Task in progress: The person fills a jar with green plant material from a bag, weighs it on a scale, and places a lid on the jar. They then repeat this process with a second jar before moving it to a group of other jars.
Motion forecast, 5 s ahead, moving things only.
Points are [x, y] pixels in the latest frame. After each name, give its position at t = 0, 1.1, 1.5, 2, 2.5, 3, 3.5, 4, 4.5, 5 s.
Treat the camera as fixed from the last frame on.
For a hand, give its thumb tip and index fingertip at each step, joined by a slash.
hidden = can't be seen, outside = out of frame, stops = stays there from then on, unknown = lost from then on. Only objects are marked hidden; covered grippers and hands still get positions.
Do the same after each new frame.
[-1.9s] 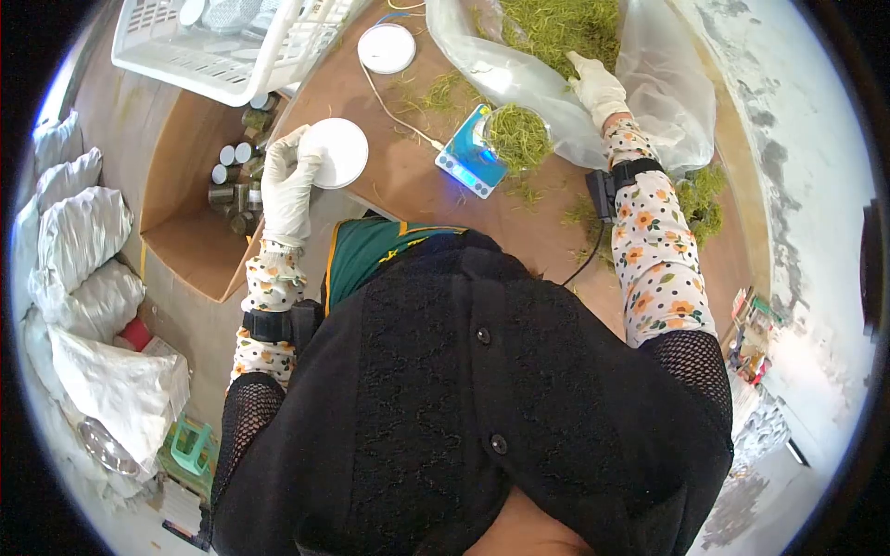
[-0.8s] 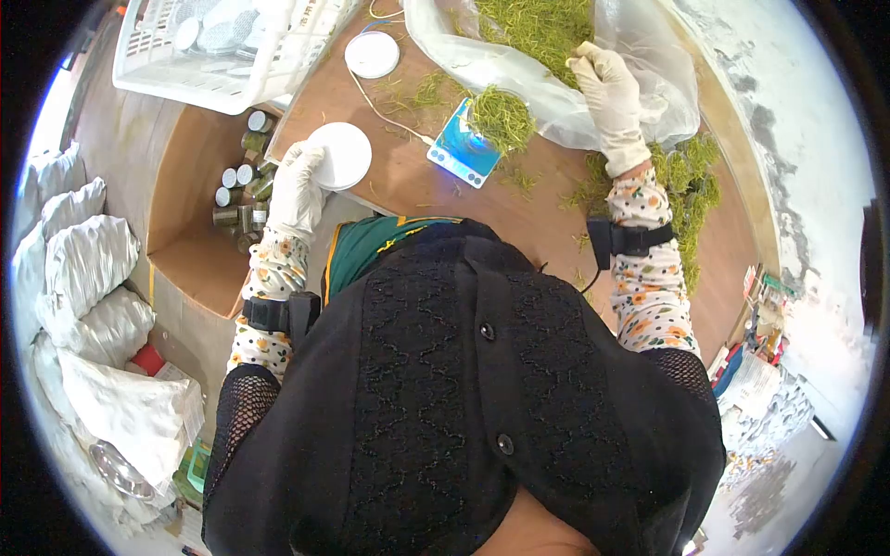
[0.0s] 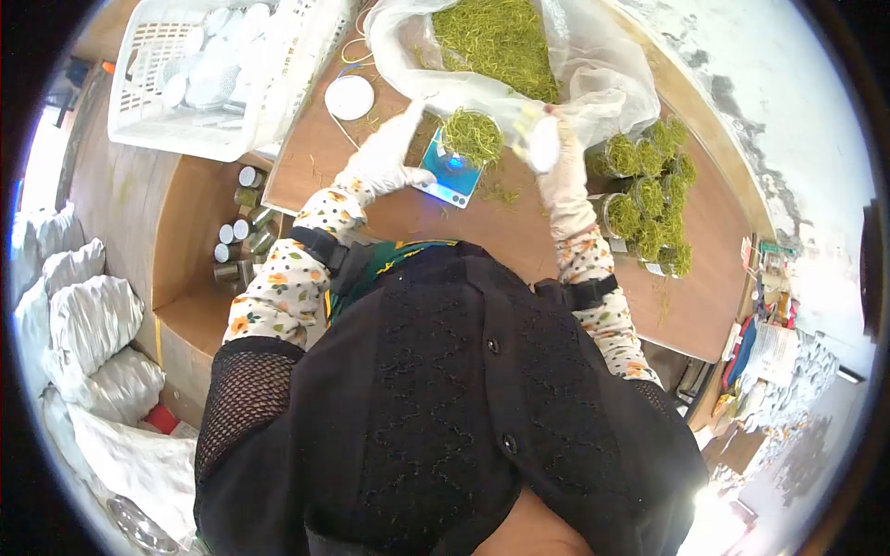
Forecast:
round white jar lid: [542, 145] [521, 143] [521, 142] [537, 147] [547, 153] [542, 150] [518, 142] [503, 122] stops
left hand: [429, 176]/[423, 99] [491, 112]/[512, 102] [500, 114]/[518, 106] [474, 7]/[489, 5] [509, 69]/[524, 68] [512, 13]/[516, 5] [432, 127]/[429, 70] [483, 155]/[493, 103] [479, 140]/[477, 130] [466, 67]/[470, 28]
right hand: [561, 119]/[546, 105] [532, 118]/[517, 106] [534, 118]/[519, 107] [553, 125]/[536, 113] [566, 129]/[549, 119] [561, 125]/[543, 116] [522, 114]/[517, 101] [503, 90]/[496, 80] stops

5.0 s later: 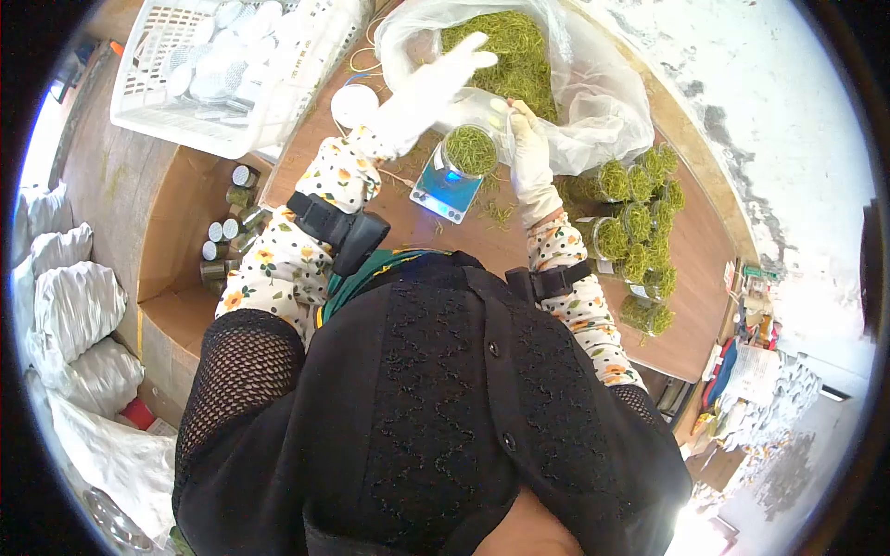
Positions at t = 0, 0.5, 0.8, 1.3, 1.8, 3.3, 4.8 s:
clear jar of green plant material: [467, 153] [449, 161] [449, 153] [477, 175] [511, 133] [466, 161] hidden
round white jar lid: [506, 142] [510, 145] [513, 148] [521, 155] [545, 140] [527, 172] hidden
left hand: [476, 88]/[483, 50] [468, 177]/[458, 119] [468, 173]/[455, 109] [467, 120]/[500, 152] [528, 159]/[548, 106] [436, 88]/[476, 114] [270, 231]/[261, 196]
right hand: [512, 113]/[503, 105] [444, 157]/[445, 121] [462, 157]/[465, 119] [519, 192]/[506, 141] [551, 119]/[522, 105] [507, 188]/[496, 146] [593, 241]/[606, 231]

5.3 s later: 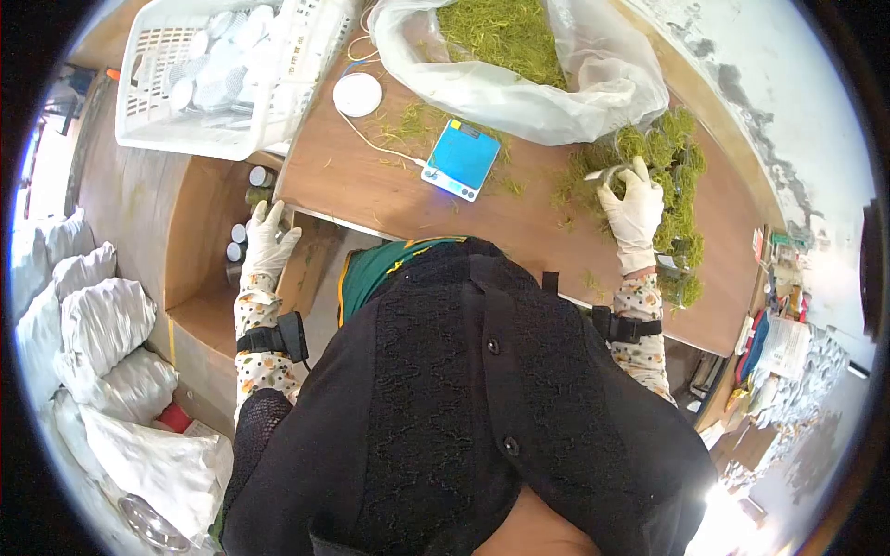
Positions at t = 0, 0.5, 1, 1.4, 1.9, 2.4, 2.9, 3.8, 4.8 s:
clear jar of green plant material: [612, 186] [476, 142] [472, 135] stops
left hand: [294, 233]/[278, 203] [304, 227]/[288, 197] [384, 210]/[361, 157] [374, 164]/[347, 125] unknown
right hand: [604, 187]/[618, 176] [465, 160]/[475, 131] [523, 76]/[538, 50] [530, 76]/[535, 56] [543, 56]/[547, 51] [560, 52]/[555, 46] [480, 127]/[478, 116] [553, 65]/[553, 55] [555, 59]/[552, 52]

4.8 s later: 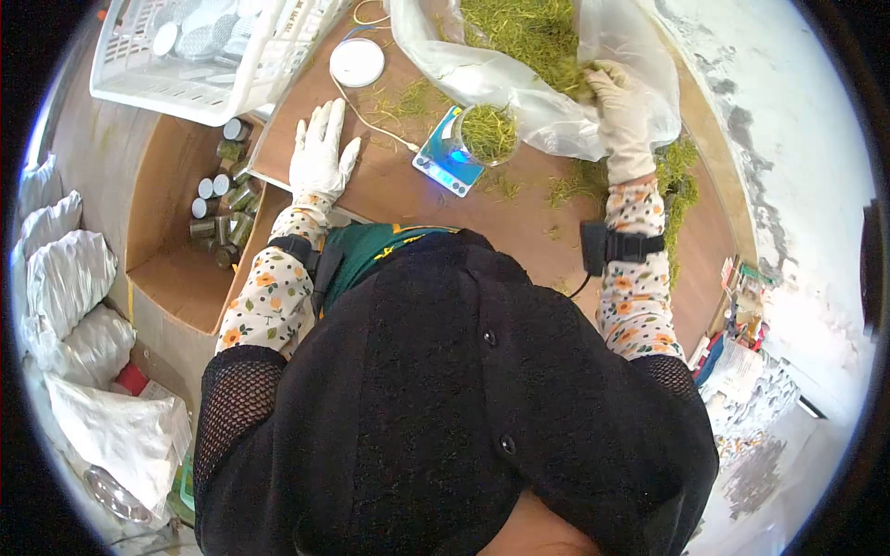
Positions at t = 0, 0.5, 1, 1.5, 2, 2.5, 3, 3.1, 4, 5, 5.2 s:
right hand: [587, 72]/[584, 63] [500, 128]/[496, 113] [492, 135]/[490, 119] [572, 63]/[573, 63] [568, 69]/[571, 66] [583, 73]/[580, 72] [565, 89]/[570, 90] [564, 85]/[570, 87] [568, 78]/[569, 77] [503, 132]/[498, 116] [484, 140]/[483, 135]

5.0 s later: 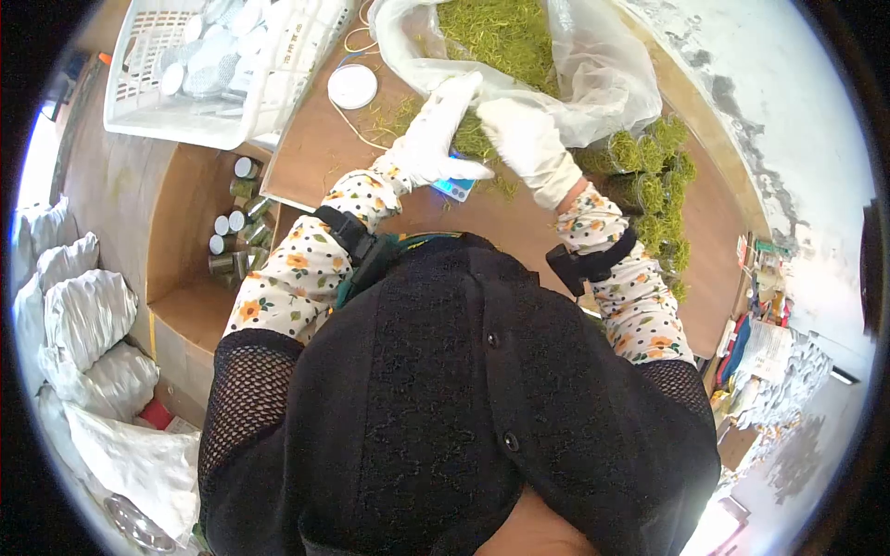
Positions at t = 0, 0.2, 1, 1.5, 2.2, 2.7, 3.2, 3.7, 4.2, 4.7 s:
round white jar lid: hidden hidden hidden hidden hidden hidden outside [553, 152] [491, 118] [467, 125]
left hand: [486, 172]/[474, 81] [487, 167]/[479, 85] [496, 154]/[495, 79] outside [239, 88]/[242, 75] [257, 120]/[264, 107] [386, 18]/outside [465, 157]/[460, 61] [487, 167]/[478, 95] [488, 149]/[462, 86]
right hand: [486, 125]/[480, 112] [470, 134]/[469, 131] [487, 136]/[476, 128] [556, 92]/[543, 81] [578, 110]/[572, 107] [583, 127]/[578, 126] [529, 65]/[493, 38] [570, 134]/[551, 120] [471, 115]/[482, 93] [454, 141]/[462, 99]

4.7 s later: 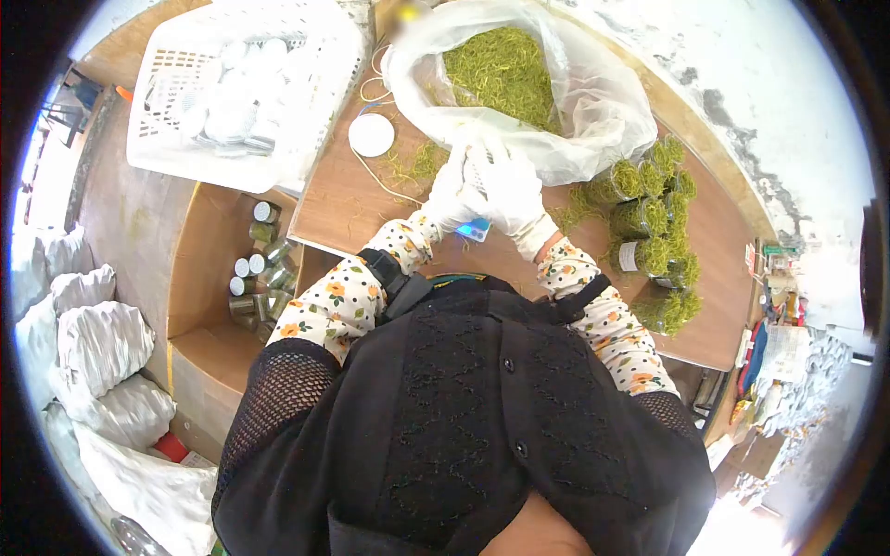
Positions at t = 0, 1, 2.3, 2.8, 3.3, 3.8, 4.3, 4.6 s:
clear jar of green plant material: [474, 188] [554, 134] [201, 228] hidden hidden hidden hidden hidden
round white jar lid: [477, 170] [604, 143] hidden hidden hidden hidden hidden hidden
clear jar of green plant material: [644, 256] [644, 256] [644, 256] [641, 256] [638, 256] [615, 226] [482, 173] [486, 177]
left hand: [498, 191]/[470, 133] [552, 139]/[524, 75] [207, 223]/[145, 214] [273, 122]/[233, 86] [279, 112]/[238, 75] [239, 134]/[200, 102] [243, 115]/[222, 86] [262, 110]/[259, 94]
right hand: [466, 186]/[471, 146] [617, 130]/[595, 103] [566, 173]/[570, 136] [649, 258]/[671, 245] [639, 255]/[645, 253] [616, 235]/[628, 220] [478, 198]/[472, 174] [533, 145]/[526, 110]

